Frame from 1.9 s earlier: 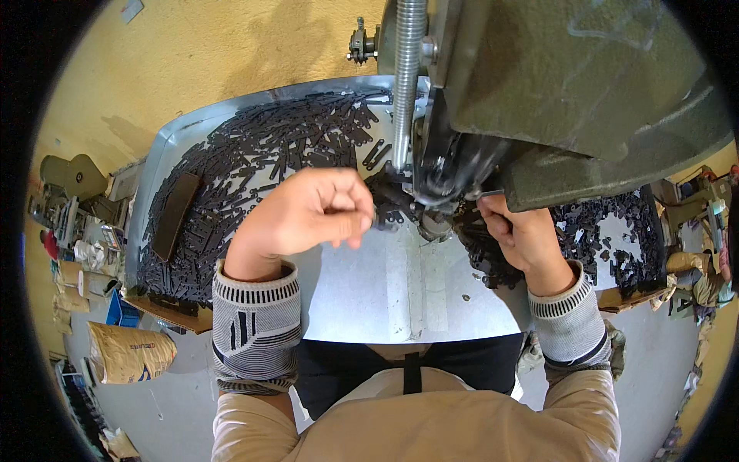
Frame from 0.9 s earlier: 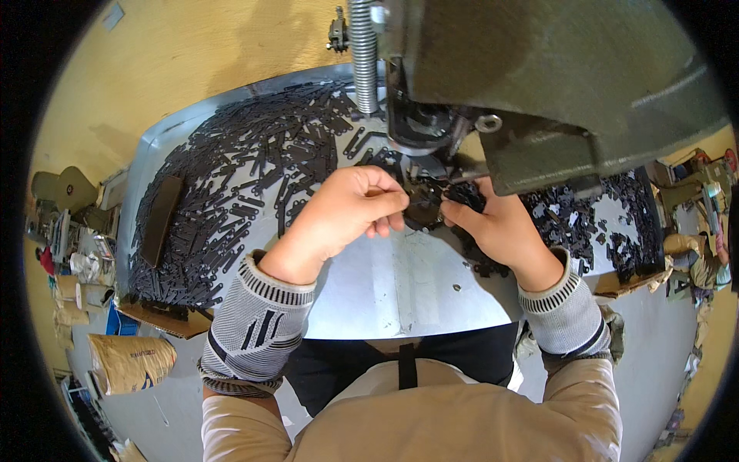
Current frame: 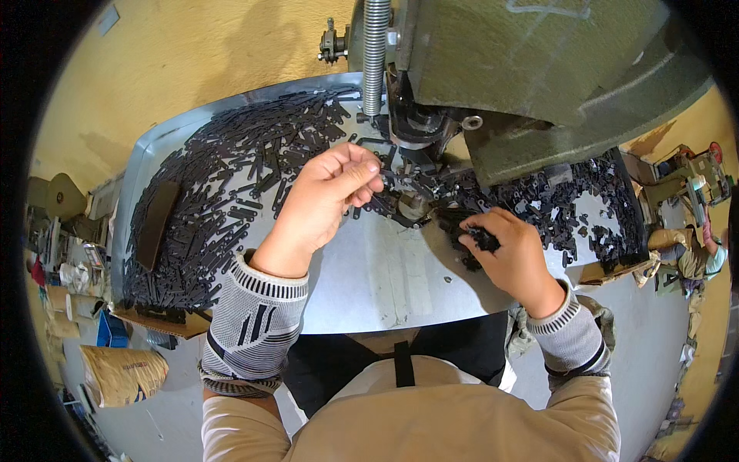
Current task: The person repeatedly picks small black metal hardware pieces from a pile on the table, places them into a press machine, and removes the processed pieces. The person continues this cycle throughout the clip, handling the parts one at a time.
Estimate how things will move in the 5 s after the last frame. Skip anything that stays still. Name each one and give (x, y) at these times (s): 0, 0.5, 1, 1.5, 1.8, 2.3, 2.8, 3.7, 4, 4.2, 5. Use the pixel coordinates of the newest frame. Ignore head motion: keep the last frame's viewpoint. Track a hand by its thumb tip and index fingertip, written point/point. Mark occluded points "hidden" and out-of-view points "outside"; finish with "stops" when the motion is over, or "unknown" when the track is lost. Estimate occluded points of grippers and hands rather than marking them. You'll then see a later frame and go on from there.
bunch of black metal strips: (482, 237) (450, 196) (475, 205) (478, 202) (475, 209) (464, 207) (449, 198) (479, 228) (444, 197) (445, 199) (483, 209)
black metal link strip: (397, 181) (377, 184) (370, 184) hidden hidden hidden hidden hidden hidden hidden hidden
black metal link strip: hidden hidden hidden (355, 204) (353, 209) (406, 191) (403, 193) (391, 179) (371, 180) (374, 192) hidden
left hand: (373, 163)/(374, 165) (360, 170)/(361, 168) (362, 187)/(358, 183) (346, 217)/(335, 213) (335, 209)/(336, 205) (393, 189)/(394, 191) (390, 195)/(389, 198) (368, 164)/(368, 168) (351, 162)/(354, 159) (358, 167)/(361, 164) (377, 245)/(383, 233)
right hand: (467, 241)/(470, 223) (427, 201)/(432, 181) (460, 179)/(459, 184) (466, 174)/(463, 178) (455, 181)/(455, 187) (447, 193)/(447, 197) (428, 206)/(430, 200) (462, 235)/(467, 215) (427, 205)/(434, 183) (428, 208)/(431, 185) (466, 187)/(462, 188)

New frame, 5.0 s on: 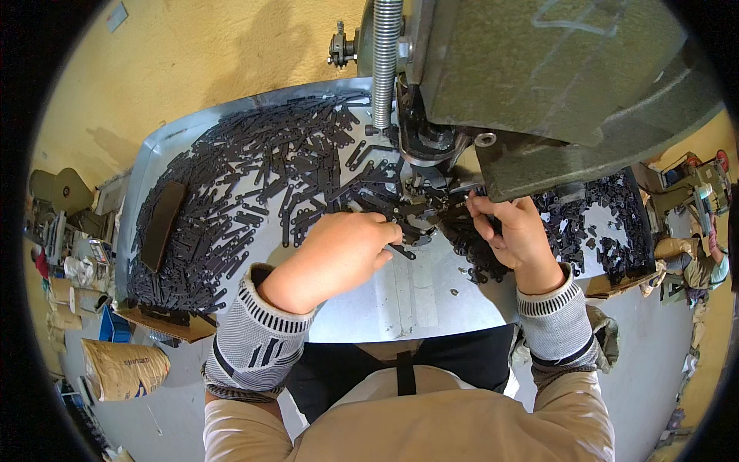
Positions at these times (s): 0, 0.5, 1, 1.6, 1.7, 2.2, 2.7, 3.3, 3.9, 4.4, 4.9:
bunch of black metal strips: (492, 221) (495, 217) (496, 220) (490, 217) (486, 217) (471, 206) (508, 236) (498, 226) (480, 196) (475, 267) (470, 260)
black metal link strip: (402, 251) (394, 276) (416, 226) (418, 204) (417, 205) (415, 206) (414, 200) (401, 192) (386, 193) (384, 197) hidden
flat black metal strip: hidden (480, 242) (457, 270) (457, 270) (457, 270) (457, 270) (457, 270) (457, 270) (457, 270) (453, 274) hidden
left hand: (384, 255)/(390, 242) (377, 279)/(375, 269) (403, 230)/(397, 226) (406, 201)/(403, 203) (407, 202)/(404, 204) (404, 205)/(401, 207) (400, 205)/(398, 207) (383, 173)/(389, 172) (369, 171)/(374, 171) (368, 183)/(369, 179) (346, 189)/(339, 182)
right hand: (476, 198)/(471, 199) (492, 184)/(474, 186) (490, 195)/(491, 200) (482, 193)/(476, 190) (469, 197)/(466, 194) (441, 212)/(450, 197) (479, 246)/(480, 235) (474, 229)/(477, 227) (454, 197)/(459, 189) (475, 281)/(458, 268) (470, 280)/(467, 273)

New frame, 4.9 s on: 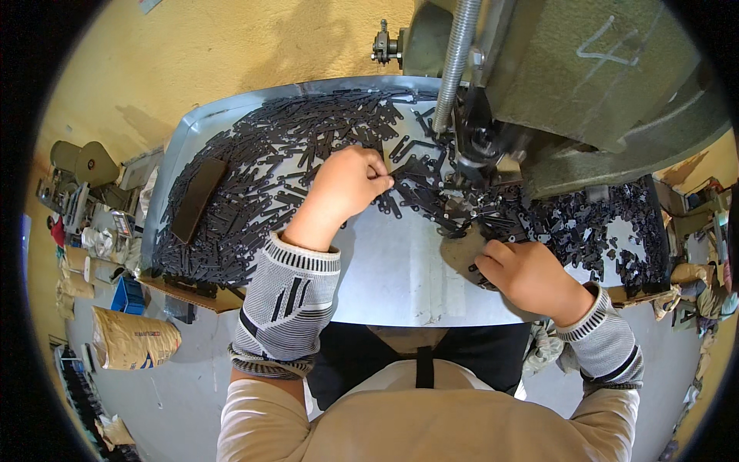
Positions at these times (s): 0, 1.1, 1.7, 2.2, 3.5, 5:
bunch of black metal strips: (499, 256) (583, 240) (552, 233) (540, 238) hidden (499, 204)
black hinged metal linkage: hidden hidden (440, 234) (449, 259) (445, 302) (445, 302)
black hinged metal linkage: hidden hidden hidden hidden (435, 231) (419, 274)
left hand: (386, 180)/(379, 172) (412, 172)/(413, 171) (433, 229)/(427, 222) (442, 264)/(442, 257) (437, 197)/(433, 191) (437, 198)/(437, 201)
right hand: (496, 276)/(494, 269) (576, 225)/(574, 225) (537, 225)/(531, 225) (518, 231)/(517, 227) unknown

